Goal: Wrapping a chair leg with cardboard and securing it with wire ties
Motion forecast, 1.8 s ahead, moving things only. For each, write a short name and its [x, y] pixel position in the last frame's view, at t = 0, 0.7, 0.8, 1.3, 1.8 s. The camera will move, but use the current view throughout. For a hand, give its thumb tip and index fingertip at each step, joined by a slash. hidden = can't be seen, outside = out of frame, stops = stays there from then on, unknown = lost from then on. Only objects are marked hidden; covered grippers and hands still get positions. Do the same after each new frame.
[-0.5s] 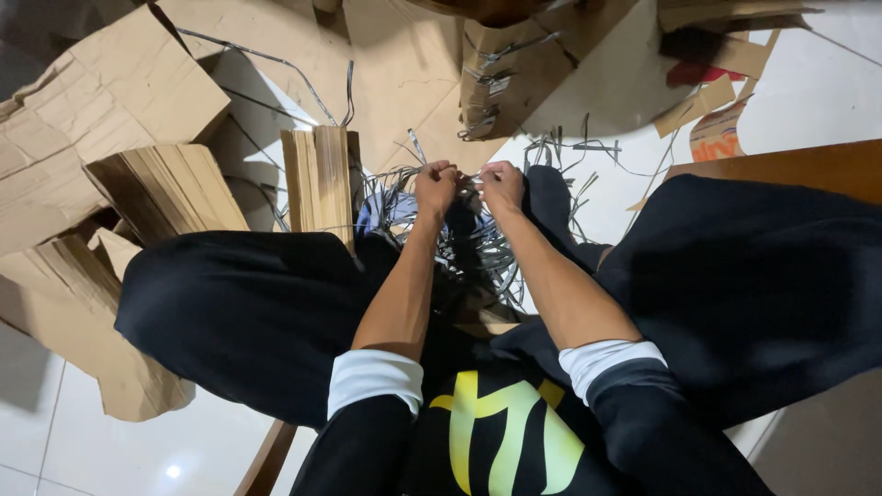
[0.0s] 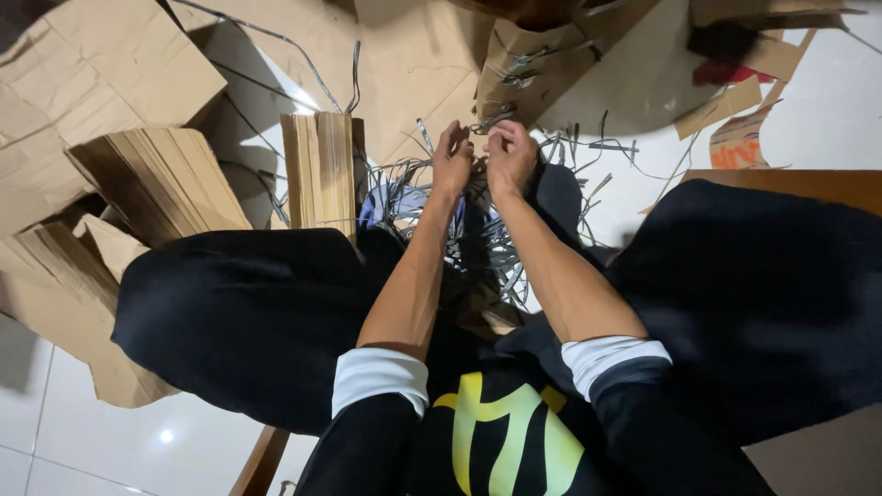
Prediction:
left hand: [469, 144]/[458, 122] [482, 135]/[480, 118] [481, 136]/[480, 119] [481, 130]/[478, 121] [479, 127]/[478, 123]
right hand: [495, 135]/[495, 125] [490, 123]/[492, 120] [492, 122]/[492, 119] [504, 125]/[504, 121] [499, 116]/[497, 116]

